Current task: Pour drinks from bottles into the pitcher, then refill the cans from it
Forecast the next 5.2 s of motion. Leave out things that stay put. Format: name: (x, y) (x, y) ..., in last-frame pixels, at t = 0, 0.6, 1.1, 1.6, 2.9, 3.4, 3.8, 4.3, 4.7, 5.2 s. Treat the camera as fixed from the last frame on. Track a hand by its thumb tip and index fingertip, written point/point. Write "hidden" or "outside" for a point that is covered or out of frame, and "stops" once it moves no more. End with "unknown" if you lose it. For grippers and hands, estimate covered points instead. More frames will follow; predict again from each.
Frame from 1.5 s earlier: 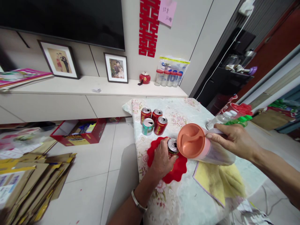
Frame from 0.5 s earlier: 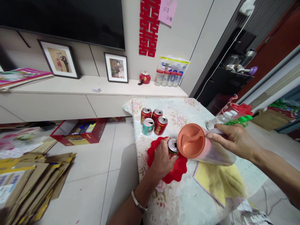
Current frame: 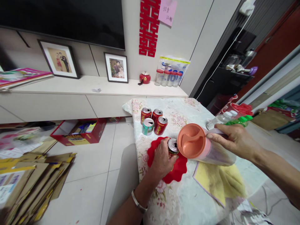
clear pitcher with orange lid: (204, 146) (205, 146) (205, 146) (205, 146) (203, 146) (206, 143) (210, 135) (206, 137) (205, 136) (203, 134)
left hand: (175, 156)/(171, 139) (175, 156)/(171, 139) (175, 156)/(171, 139) (176, 155)/(171, 139) (178, 159)/(172, 140) (176, 162)/(174, 144) (174, 161)/(170, 140) (173, 161)/(170, 142) (180, 161)/(174, 141) (177, 161)/(172, 142)
right hand: (208, 136)/(219, 141) (208, 136)/(220, 141) (208, 136)/(220, 141) (208, 136)/(221, 141) (215, 134)/(225, 143) (226, 131)/(234, 141) (236, 125)/(243, 139) (232, 129)/(235, 142) (230, 131)/(232, 144) (226, 131)/(227, 143)

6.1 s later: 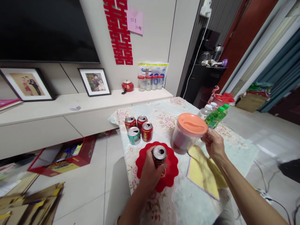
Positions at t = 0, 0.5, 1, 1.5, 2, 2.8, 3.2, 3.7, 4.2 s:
clear pitcher with orange lid: (189, 133) (197, 132) (203, 140) (190, 148) (187, 149) stops
right hand: (206, 128)/(211, 139) (219, 125)/(226, 136) (223, 128)/(234, 139) (201, 135)/(217, 144) (190, 138)/(204, 145) (187, 138)/(201, 142) stops

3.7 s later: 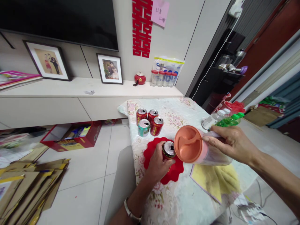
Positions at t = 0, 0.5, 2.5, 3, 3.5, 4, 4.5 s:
clear pitcher with orange lid: (202, 148) (201, 147) hidden (237, 152) (243, 166) (228, 140) (201, 122)
yellow cloth: (216, 179) (216, 179) (216, 179) (213, 179) (205, 169) (210, 164) (213, 165)

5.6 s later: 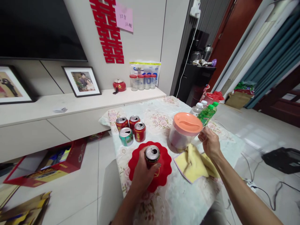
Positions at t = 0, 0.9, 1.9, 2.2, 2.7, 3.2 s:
yellow cloth: (195, 164) (190, 185) (161, 172) (159, 168) (158, 172) (162, 170)
right hand: (204, 126)/(205, 135) (192, 178)/(188, 170) (165, 157)/(161, 158) (161, 166)/(156, 164) (160, 163)/(156, 162) (159, 148)/(153, 147)

